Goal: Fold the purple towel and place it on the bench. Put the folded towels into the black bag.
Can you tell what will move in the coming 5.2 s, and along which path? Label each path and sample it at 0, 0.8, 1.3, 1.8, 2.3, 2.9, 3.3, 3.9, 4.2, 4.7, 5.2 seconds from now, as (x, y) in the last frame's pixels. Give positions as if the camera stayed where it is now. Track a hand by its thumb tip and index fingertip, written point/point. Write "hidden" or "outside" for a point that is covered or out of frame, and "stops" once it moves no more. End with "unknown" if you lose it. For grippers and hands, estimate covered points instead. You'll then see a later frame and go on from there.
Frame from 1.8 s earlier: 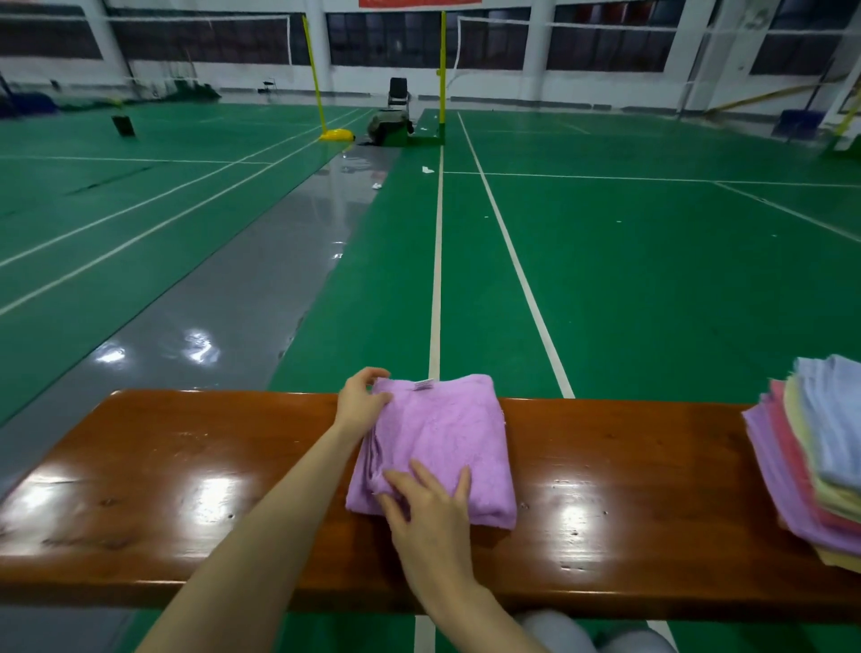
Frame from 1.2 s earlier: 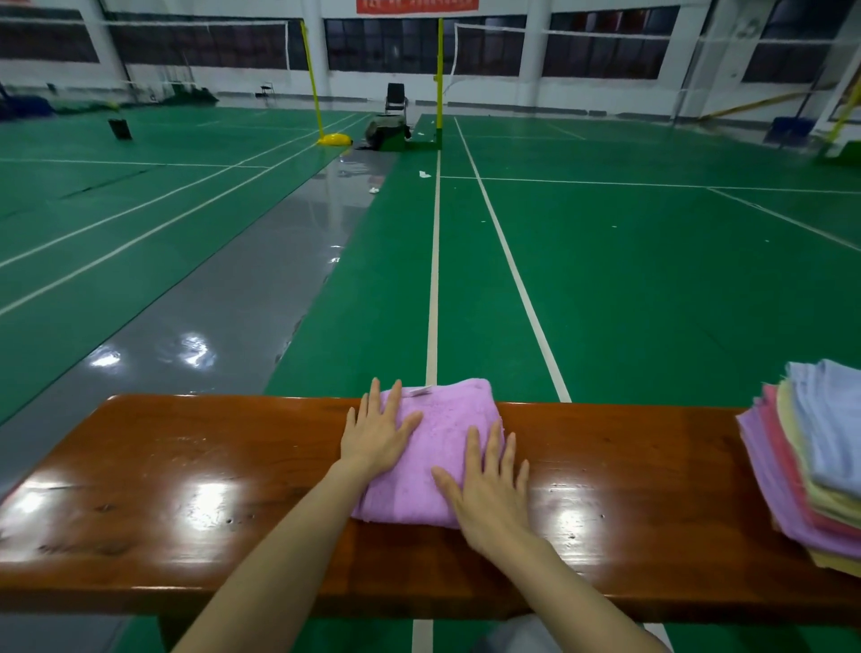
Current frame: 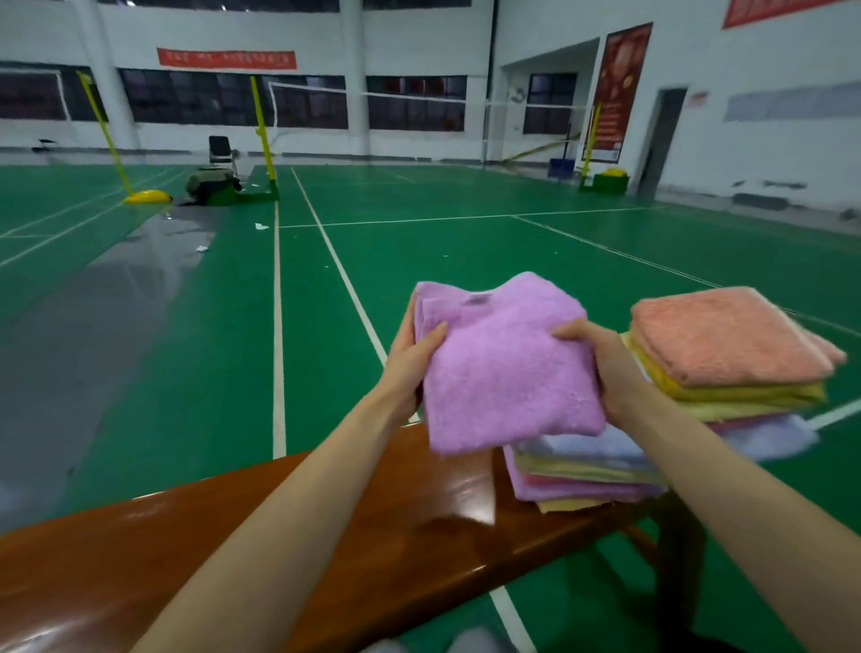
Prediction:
purple towel: (506, 364) (586, 399) (586, 405) (595, 406) (595, 406) (576, 394) (556, 387) (490, 379) (470, 380) (573, 403) (856, 380)
stack of blue, yellow, green and pink towels: (592, 455) (592, 455) (592, 455) (592, 455) (592, 455) (608, 449) (604, 433) (533, 395) (503, 389) (611, 446) outside
left hand: (458, 326)/(431, 295) (515, 358)/(517, 316) (592, 403)/(589, 374) (583, 399)/(580, 372) (582, 399)/(579, 371) (598, 381)/(598, 364) (625, 384)/(589, 348) (555, 395)/(503, 332) (520, 407)/(479, 345) (633, 466)/(590, 354) outside
right hand: (543, 333)/(536, 341) (647, 380)/(664, 364) (605, 413)/(612, 383) (683, 392)/(660, 417) (647, 380)/(644, 384) (666, 340)/(615, 374) (665, 329)/(604, 387) (516, 360)/(511, 363) (473, 386)/(487, 362) (705, 377)/(616, 397) outside

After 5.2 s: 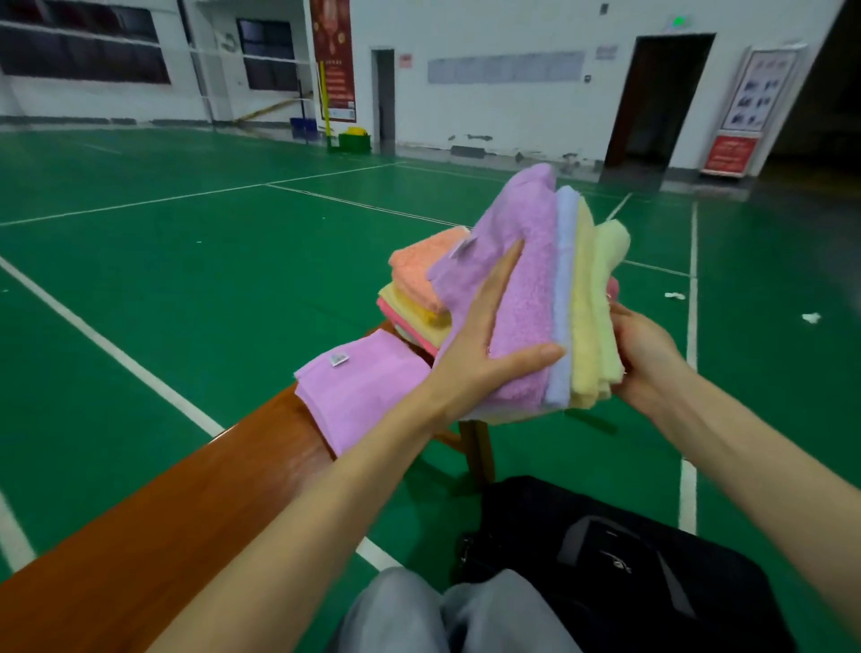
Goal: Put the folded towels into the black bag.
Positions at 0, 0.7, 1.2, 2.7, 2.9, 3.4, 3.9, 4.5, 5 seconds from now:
purple towel: (504, 283) (648, 364) (652, 382) (626, 509) (614, 525) (616, 555) (592, 544) (597, 555) (612, 562)
stack of blue, yellow, green and pink towels: (581, 303) (722, 392) (718, 412) (661, 542) (653, 558) (657, 587) (635, 573) (647, 587) (668, 591)
black duffel bag: (619, 572) (619, 572) (619, 572) (619, 572) (619, 572) (619, 572) (619, 572) (613, 595) (613, 589)
left hand: (582, 336)/(535, 247) (757, 406)/(666, 333) (749, 397)/(677, 334) (671, 538)/(633, 478) (667, 552)/(623, 491) (616, 523)/(618, 513) (568, 559)/(576, 573) (542, 593)/(535, 606) (559, 584)/(549, 570)
right hand: (578, 310)/(572, 293) (765, 304)/(668, 367) (739, 357)/(663, 360) (623, 483)/(634, 500) (625, 520)/(631, 520) (629, 547)/(639, 549) (610, 531)/(620, 530) (621, 542)/(634, 537) (638, 550)/(654, 552)

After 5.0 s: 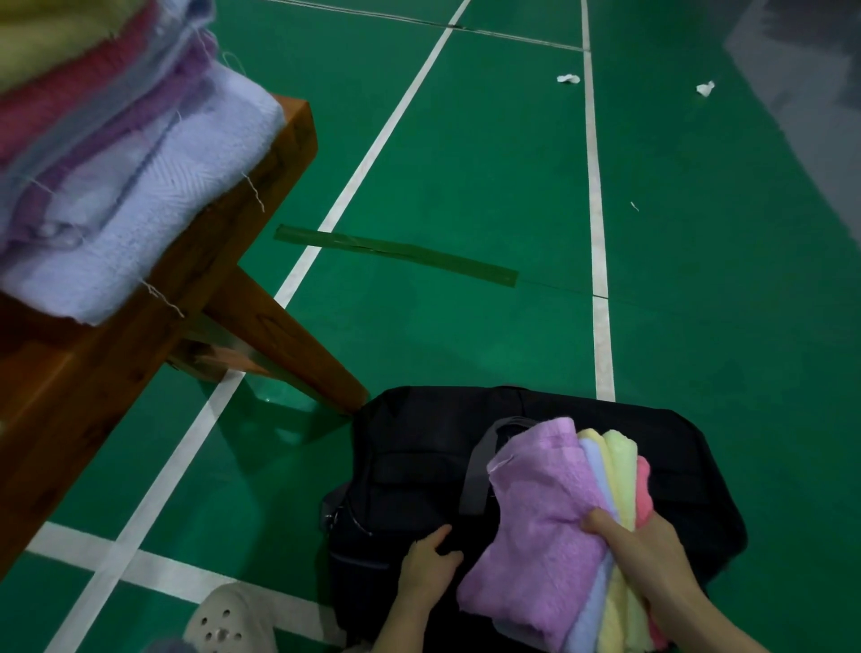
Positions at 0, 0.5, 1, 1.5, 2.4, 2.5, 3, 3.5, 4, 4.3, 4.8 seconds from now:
purple towel: (535, 532) (561, 531) (547, 527) (549, 516) (482, 544) (465, 549) (477, 448) (461, 501) (415, 515) (387, 497) (418, 471)
stack of blue, yellow, green and pink towels: (612, 536) (643, 535) (625, 534) (629, 527) (524, 506) (502, 506) (513, 455) (507, 498) (446, 518) (424, 498) (447, 472)
black duffel bag: (531, 512) (528, 510) (526, 510) (528, 506) (551, 491) (549, 490) (540, 493) stops
left hand: (461, 556)/(447, 524) (456, 537)/(435, 543) (463, 509)/(423, 505) (458, 469)/(447, 457) (461, 335)/(468, 357) (459, 337)/(467, 361) (471, 403)/(480, 380) (462, 420)/(475, 428) (447, 464)/(428, 460) (431, 449)/(405, 423) (428, 438)/(427, 439)
right hand: (576, 519)/(599, 510) (601, 530)/(623, 528) (584, 517)/(607, 511) (586, 509)/(610, 509) (492, 547)/(500, 475) (473, 537)/(479, 491) (495, 427)/(515, 433) (480, 468)/(497, 464) (413, 472)/(438, 481) (394, 476)/(420, 461) (410, 441)/(440, 434)

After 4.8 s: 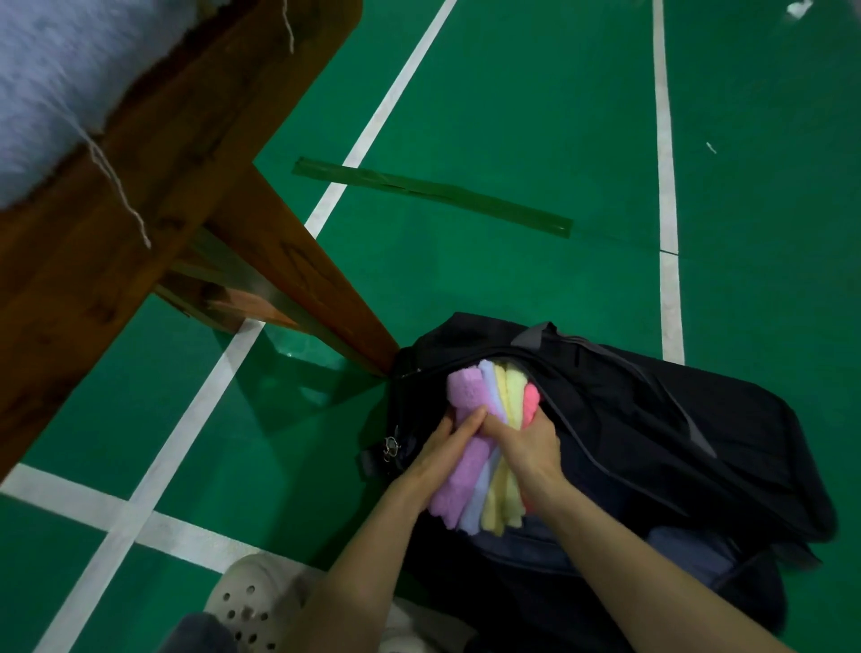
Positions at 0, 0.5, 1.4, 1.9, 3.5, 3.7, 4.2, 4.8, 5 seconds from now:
purple towel: (464, 444) (435, 477) (450, 448) (441, 458) (424, 473) stops
stack of blue, yellow, green and pink towels: (499, 447) (483, 484) (489, 456) (478, 470) (480, 483) stops
left hand: (485, 410)/(478, 410) (481, 432)/(449, 416) (494, 435)/(477, 418) (490, 430)/(450, 426) unknown
right hand: (467, 413)/(496, 405) (494, 444)/(494, 439) (516, 398)/(471, 420) (478, 423)/(487, 425) unknown

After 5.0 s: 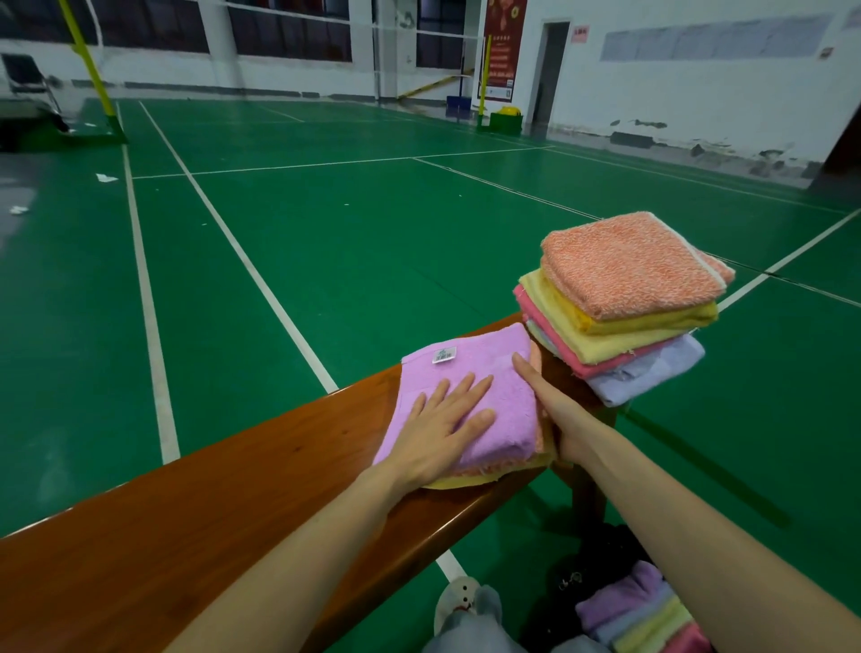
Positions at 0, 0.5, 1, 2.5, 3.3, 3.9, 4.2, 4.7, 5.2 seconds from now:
stack of purple, orange and yellow towels: (468, 407) (460, 395) (672, 487) outside outside outside outside outside outside
black duffel bag: (605, 572) (605, 572) (605, 572) (605, 572) outside outside outside outside outside
left hand: (492, 411)/(488, 370) (508, 418)/(476, 349) (740, 549)/(691, 430) outside outside outside (781, 631)/(792, 648) (784, 618)/(805, 628) (757, 643)/(779, 645)
right hand: (504, 350)/(503, 373) (466, 370)/(479, 356) (684, 468)/(672, 461) outside outside outside outside outside (716, 650)/outside

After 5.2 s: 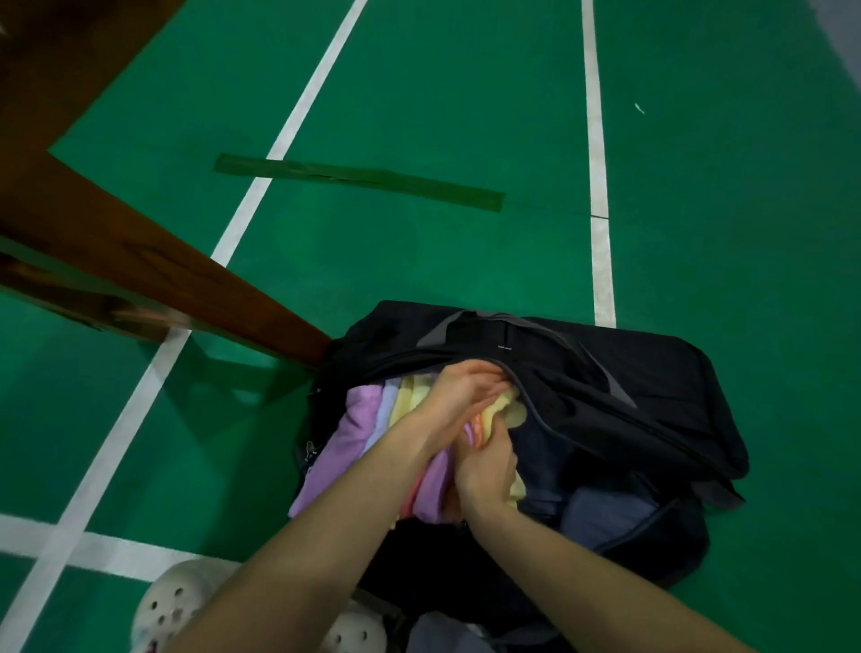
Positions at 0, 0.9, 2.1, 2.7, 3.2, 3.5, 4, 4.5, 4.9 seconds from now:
stack of purple, orange and yellow towels: (468, 458) (461, 464) (454, 466) (421, 503) stops
left hand: (491, 389)/(510, 374) (489, 435)/(470, 395) (468, 453)/(477, 413) (338, 309)/(334, 250) unknown
right hand: (460, 424)/(483, 417) (489, 438)/(457, 436) (486, 428)/(475, 436) (453, 237)/(384, 253) unknown

